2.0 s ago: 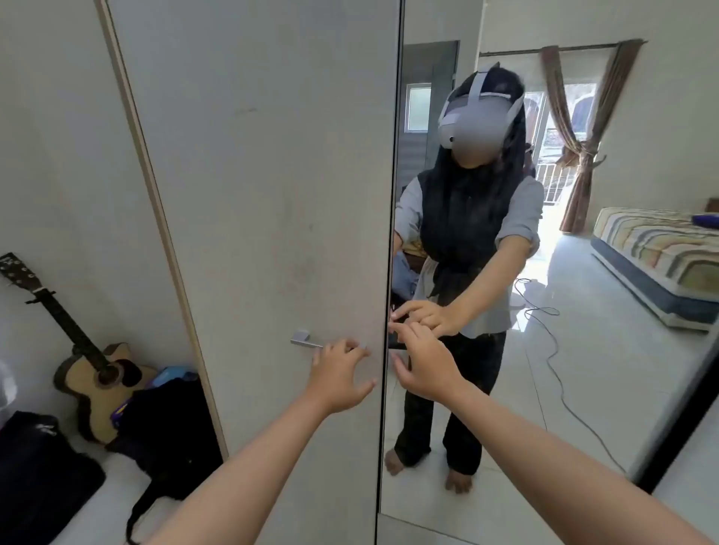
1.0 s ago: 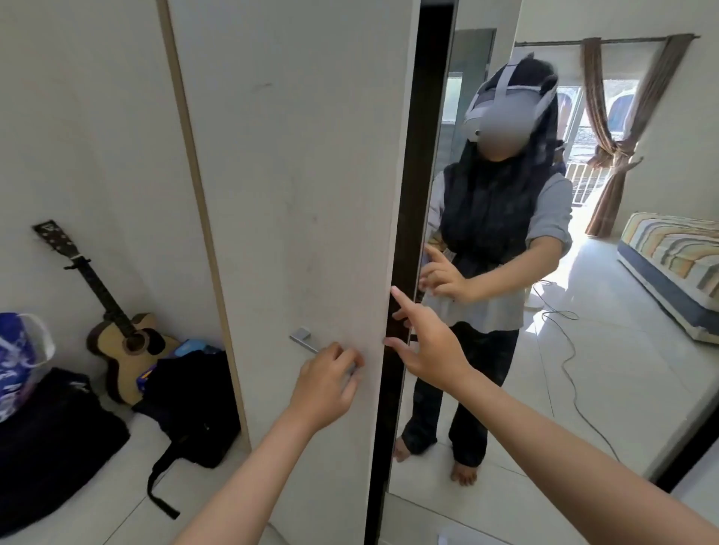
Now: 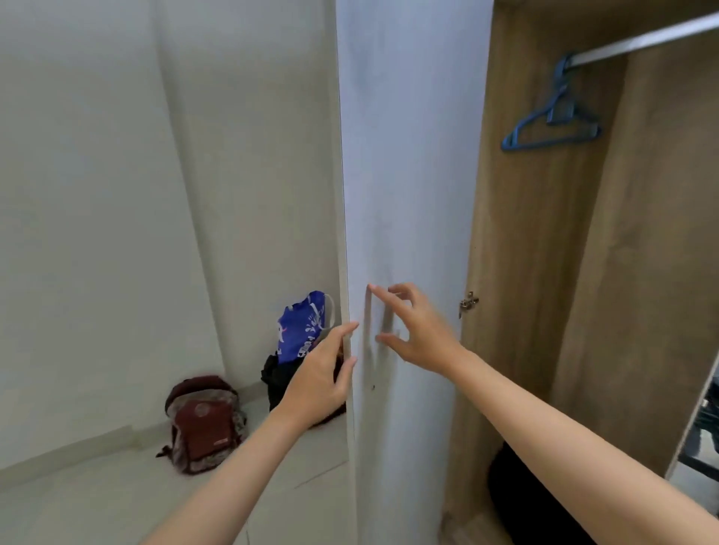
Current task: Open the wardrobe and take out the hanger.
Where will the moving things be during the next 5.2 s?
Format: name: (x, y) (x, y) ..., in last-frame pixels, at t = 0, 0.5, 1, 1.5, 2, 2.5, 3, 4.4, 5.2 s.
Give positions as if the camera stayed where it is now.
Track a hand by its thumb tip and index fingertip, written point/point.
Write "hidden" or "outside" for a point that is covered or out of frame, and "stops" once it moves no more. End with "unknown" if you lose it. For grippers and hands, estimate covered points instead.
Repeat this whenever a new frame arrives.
white wardrobe door: (410, 247) (381, 220) (385, 202) (386, 211) (419, 118) stops
blue plastic hanger: (556, 121) (556, 121) (556, 121) (556, 121) (556, 121) (556, 121) (549, 123) (556, 102) (462, 142)
left hand: (358, 359)/(359, 321) (308, 271)/(297, 222) (322, 272)/(292, 214) (322, 274)/(297, 224) (403, 236)/(400, 198) (487, 170)/(487, 137) (528, 147)/(532, 113) (511, 123)/(519, 88) (423, 178)/(407, 130)
right hand: (375, 334)/(371, 282) (327, 286)/(320, 219) (331, 259)/(342, 202) (336, 255)/(341, 206) (420, 207)/(428, 180) (507, 150)/(529, 125) (538, 147)/(572, 96) (545, 128)/(575, 71) (433, 181)/(455, 114)

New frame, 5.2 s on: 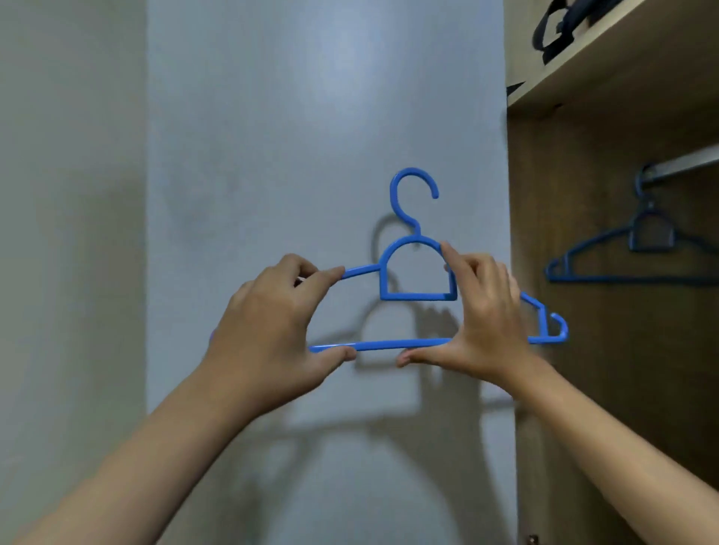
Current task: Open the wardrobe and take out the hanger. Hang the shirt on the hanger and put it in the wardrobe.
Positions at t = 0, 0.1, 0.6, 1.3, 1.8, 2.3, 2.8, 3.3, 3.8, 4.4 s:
blue plastic hanger: (418, 298) (328, 333) hidden hidden hidden hidden hidden hidden hidden hidden
left hand: (356, 354)/(341, 273) (292, 404)/(286, 292) unknown
right hand: (395, 354)/(443, 246) (311, 397)/(370, 268) unknown

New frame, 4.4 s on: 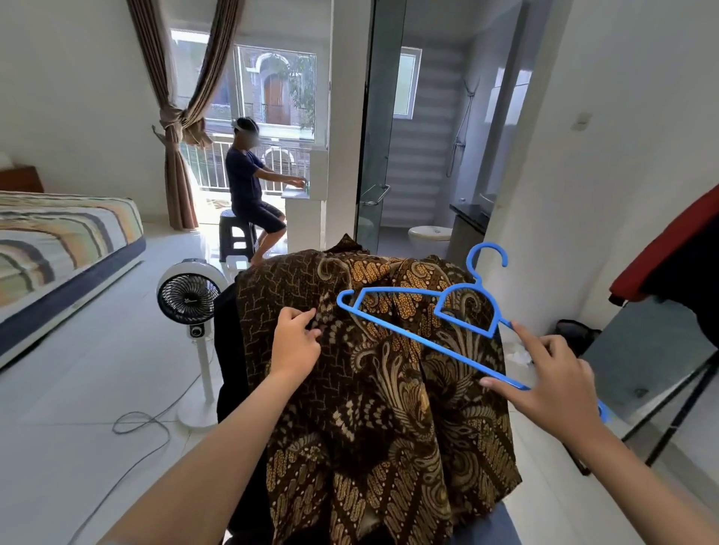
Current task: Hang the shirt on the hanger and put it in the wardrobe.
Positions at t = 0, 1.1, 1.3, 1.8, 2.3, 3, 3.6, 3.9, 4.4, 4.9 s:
blue plastic hanger: (463, 325) (451, 309) (464, 303) (436, 300) (407, 303) (410, 321) (420, 341) (427, 348) (425, 335) (431, 361)
brown batik shirt: (382, 388) (374, 386) (372, 379) (370, 377) (366, 414) (323, 441) (299, 445) (282, 448) (282, 460) (302, 450)
left hand: (315, 329)/(310, 305) (311, 267)/(303, 243) (322, 255)/(319, 238) (290, 277)/(296, 245) (267, 301)/(292, 260) (399, 266)/(416, 199) (391, 283)/(450, 240) (403, 280)/(459, 253) (392, 266)/(454, 242) (391, 287)/(454, 254)
right hand: (483, 380)/(512, 326) (468, 363)/(502, 314) (478, 357)/(512, 309) (454, 352)/(484, 300) (449, 355)/(466, 287) (435, 398)/(485, 307) (449, 409)/(505, 300) (458, 419)/(508, 304) (445, 460)/(441, 437) (409, 425)/(464, 360)

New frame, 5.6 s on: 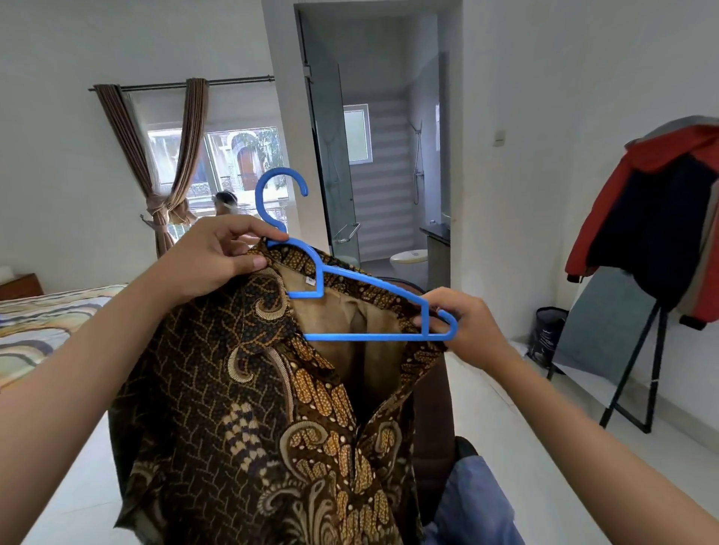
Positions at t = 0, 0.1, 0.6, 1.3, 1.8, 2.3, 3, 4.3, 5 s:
blue plastic hanger: (295, 296) (295, 295) (306, 303) (347, 286) (377, 293) (413, 278) (443, 287) hidden hidden
brown batik shirt: (286, 416) (284, 414) (311, 422) (333, 411) (362, 395) (398, 400) (413, 412) hidden hidden
left hand: (266, 261)/(287, 240) (267, 262)/(289, 238) (281, 269)/(305, 253) (315, 258)/(336, 237) (350, 259)/(366, 236) (351, 275)/(366, 261) (391, 278)/(404, 254) unknown
right hand: (420, 317)/(410, 305) (431, 313)/(417, 299) (453, 295)/(441, 283) (410, 318)/(403, 305) (386, 265)/(380, 256) (428, 249)/(423, 240) (464, 258)/(460, 240) unknown

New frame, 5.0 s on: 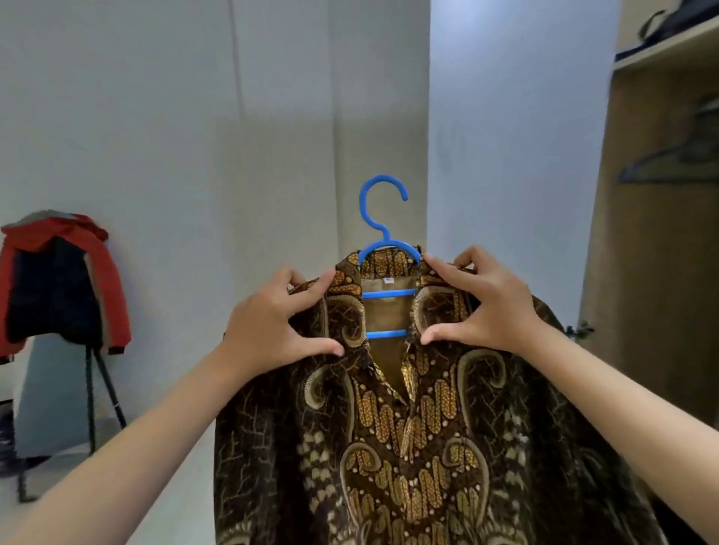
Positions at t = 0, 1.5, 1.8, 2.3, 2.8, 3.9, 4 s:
blue plastic hanger: (388, 293) (632, 179) (679, 160) outside outside outside outside
brown batik shirt: (404, 427) (611, 253) (669, 230) outside outside outside outside
left hand: (345, 352)/(336, 273) (619, 204)/(626, 155) (673, 182)/(681, 131) outside outside (651, 183)/(667, 146) (650, 180)/(668, 143)
right hand: (421, 338)/(423, 257) (665, 212)/(699, 154) outside outside outside (708, 169)/(718, 172) (710, 172)/outside

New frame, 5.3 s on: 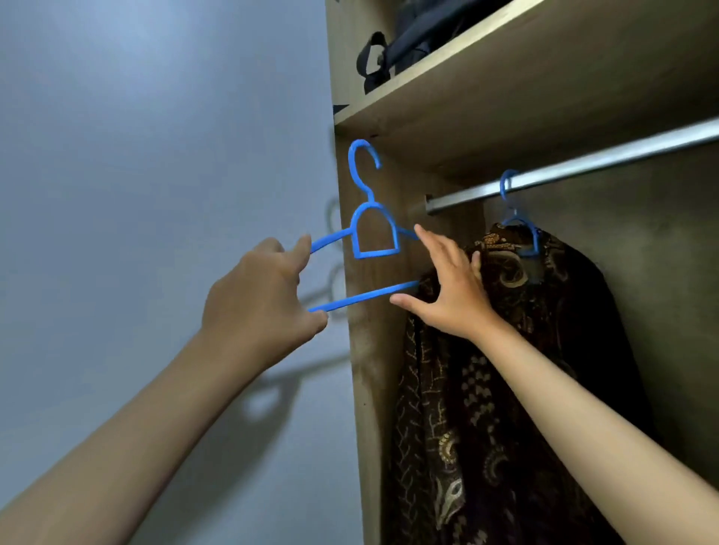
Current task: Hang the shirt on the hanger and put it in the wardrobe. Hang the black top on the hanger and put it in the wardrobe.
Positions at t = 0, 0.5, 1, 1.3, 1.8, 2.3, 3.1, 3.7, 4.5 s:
blue plastic hanger: (375, 255) (89, 427) hidden hidden hidden hidden hidden hidden hidden
left hand: (324, 304)/(316, 230) outside unknown
right hand: (391, 295)/(417, 225) (223, 445)/(233, 277) unknown

